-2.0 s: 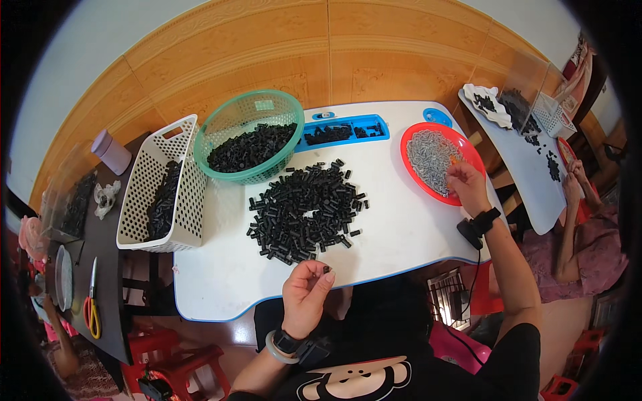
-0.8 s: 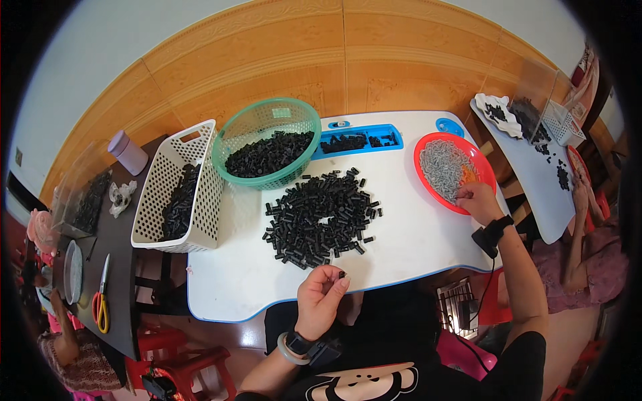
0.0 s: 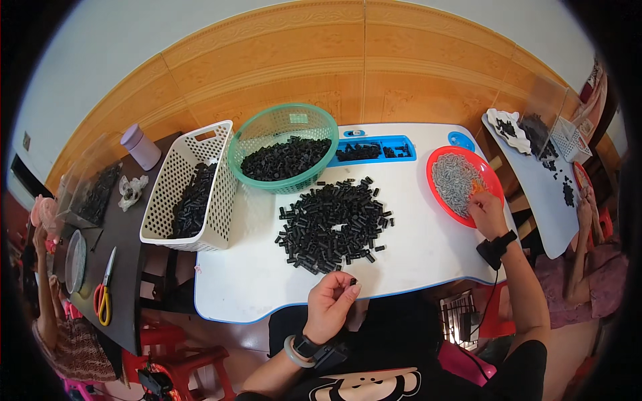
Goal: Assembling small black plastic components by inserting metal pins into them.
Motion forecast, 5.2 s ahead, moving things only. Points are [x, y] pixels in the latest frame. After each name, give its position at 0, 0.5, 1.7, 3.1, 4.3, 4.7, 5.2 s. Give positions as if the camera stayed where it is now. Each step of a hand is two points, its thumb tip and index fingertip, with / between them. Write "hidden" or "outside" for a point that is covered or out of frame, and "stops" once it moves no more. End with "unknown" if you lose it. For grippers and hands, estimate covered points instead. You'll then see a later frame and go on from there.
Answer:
black plastic tube: [353, 282] [353, 282] [366, 313] [342, 299] [353, 295] [367, 308] [373, 316]
small black plastic plunger: hidden hidden hidden hidden [366, 294] [382, 299] [377, 309]
left hand: [357, 288]/[354, 284] [356, 291]/[357, 284] [369, 321]/[358, 309] [348, 307]/[343, 297] [357, 300]/[353, 292] [371, 317]/[364, 309] [379, 324]/[370, 314]
right hand: [472, 207]/[472, 208] [436, 236]/[436, 241] [378, 311]/[379, 307] [330, 313]/[336, 292] [374, 299]/[368, 289] [391, 298]/[381, 292] [383, 309]/[376, 301]

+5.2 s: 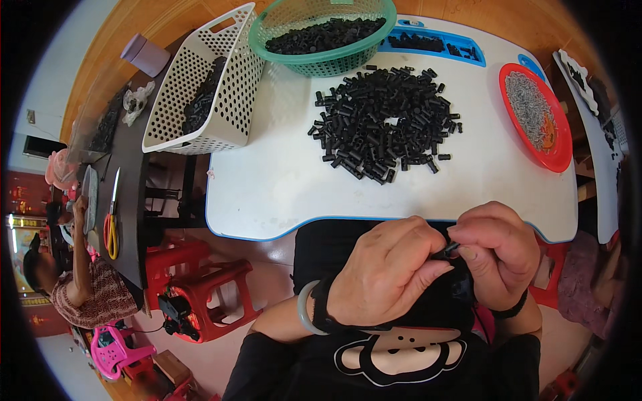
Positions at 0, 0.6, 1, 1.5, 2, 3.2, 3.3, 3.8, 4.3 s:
left hand: [446, 267]/[436, 250] [441, 265]/[432, 245] [441, 271]/[430, 252] [439, 278]/[428, 258] [443, 274]/[430, 254] [439, 267]/[446, 242] [439, 266]/[444, 243] [441, 267]/[446, 248] [436, 251]/[435, 234]
right hand: [459, 247]/[455, 233] [458, 248]/[451, 233] [453, 250]/[448, 235] [450, 260]/[444, 242] [449, 267]/[442, 242] [450, 256]/[427, 249] [453, 255]/[429, 247] [450, 259]/[432, 255] [456, 232]/[425, 245]

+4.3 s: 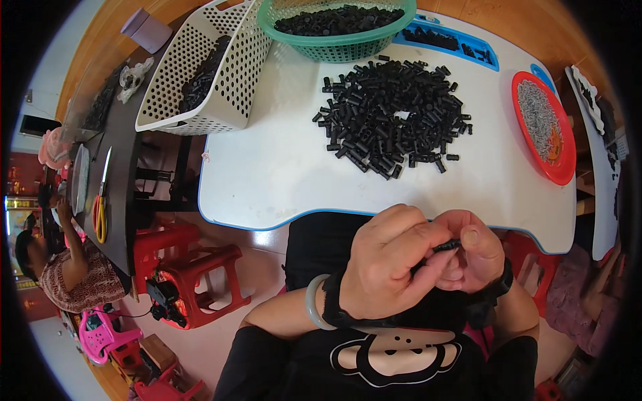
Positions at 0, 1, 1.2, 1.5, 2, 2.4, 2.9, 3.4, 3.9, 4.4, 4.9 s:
black plastic tube: [443, 247] [510, 233] [548, 237] [555, 237] [473, 229] hidden hidden hidden hidden hidden hidden
small black plastic plunger: [454, 244] [521, 231] [557, 239] [562, 239] hidden hidden hidden hidden hidden hidden hidden
left hand: [441, 255]/[444, 238] [433, 251]/[434, 213] [423, 232]/[427, 210] [428, 229]/[431, 210] [461, 235]/[472, 209] [193, 96]/[181, 85] [416, 187]/[406, 135] [428, 189]/[407, 129] [428, 192]/[404, 132] [428, 189]/[403, 135] [428, 191]/[434, 154]
right hand: [464, 238]/[431, 248] [537, 214]/[489, 242] [573, 229]/[530, 244] [575, 233]/[540, 241] [478, 232]/[454, 223] [501, 203]/[495, 188] [465, 72]/[458, 66] [442, 83]/[427, 78] [419, 77]/[417, 72] [459, 73]/[459, 74] [504, 167]/[499, 162]

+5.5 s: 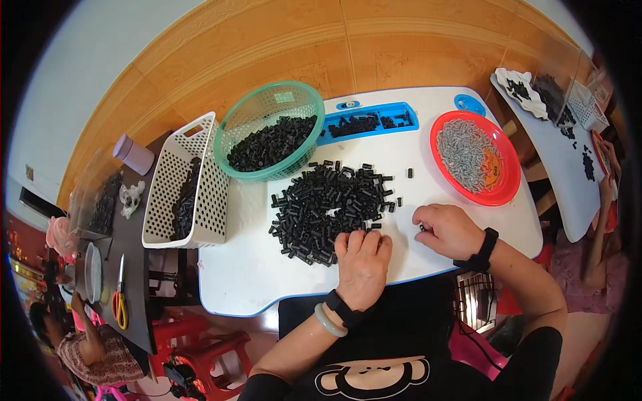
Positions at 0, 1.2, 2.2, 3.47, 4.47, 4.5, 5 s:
black plastic tube: hidden [359, 258] [389, 290] [378, 264] [378, 261] [378, 260] [395, 282]
left hand: [380, 255]/[385, 240] [364, 262]/[364, 252] [386, 303]/[387, 282] [383, 271]/[377, 265] [380, 268]/[379, 264] [379, 268]/[378, 264] [395, 295]/[395, 286]
right hand: [422, 237]/[421, 227] [473, 191]/[476, 188] [402, 291]/[391, 283] [488, 190]/[489, 189] [486, 196]/[488, 192] [484, 199]/[484, 194] [417, 281]/[416, 271]

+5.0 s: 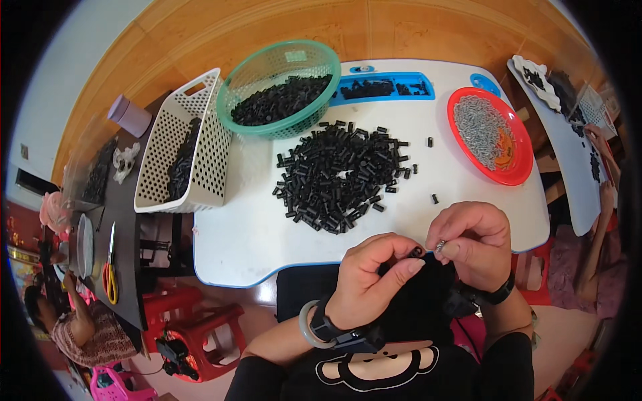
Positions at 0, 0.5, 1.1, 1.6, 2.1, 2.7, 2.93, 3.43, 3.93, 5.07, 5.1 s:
black plastic tube: [416, 252] [405, 260] [396, 269] [394, 266] [387, 260] [379, 241] [396, 242] [398, 235] [403, 231] [428, 266] [427, 267]
small metal spring: [439, 246] [421, 257] [412, 264] [405, 269] [402, 274] [393, 253] [411, 254] [413, 243] [417, 234] [441, 264] [439, 264]
left hand: [417, 266]/[416, 256] [407, 274]/[404, 252] [397, 276]/[397, 257] [394, 275]/[395, 257] [389, 271]/[394, 252] [384, 252]/[389, 238] [398, 251]/[401, 237] [403, 248]/[403, 235] [407, 242]/[407, 231] [428, 278]/[426, 261] [427, 278]/[426, 261]
right hand: [445, 250]/[445, 238] [426, 264]/[428, 253] [431, 264]/[421, 257] [412, 270]/[410, 275] [463, 213]/[464, 210] [499, 182]/[499, 176] [438, 249]/[442, 230] [413, 257]/[415, 241] [420, 248]/[420, 236] [447, 268]/[444, 255] [445, 268]/[442, 256]

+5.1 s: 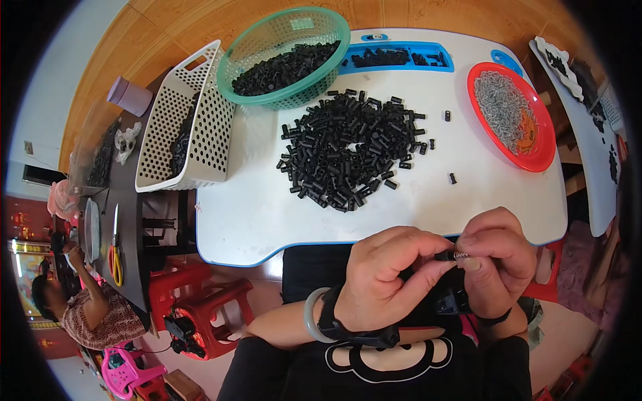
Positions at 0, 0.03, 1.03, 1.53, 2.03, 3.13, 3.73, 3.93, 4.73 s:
black plastic tube: [444, 256] [444, 256] [413, 220] [413, 220] [422, 241] [431, 256] [426, 252] [426, 252] [432, 254]
small black plastic plunger: [452, 178] [452, 178] [452, 178] [446, 178] [444, 235] [432, 254] hidden hidden [434, 254]
left hand: [444, 269]/[443, 249] [442, 269]/[444, 249] [415, 231]/[414, 225] [414, 230]/[411, 222] [423, 256]/[421, 243] [431, 267]/[423, 251] [426, 263]/[420, 245] [426, 263]/[420, 245] [424, 262]/[425, 246]
right hand: [466, 260]/[464, 245] [464, 260]/[462, 245] [477, 154]/[479, 147] [455, 186]/[455, 179] [456, 241]/[451, 224] [437, 260]/[440, 246] [427, 258]/[430, 247] [426, 262]/[429, 246] [447, 248]/[414, 258]

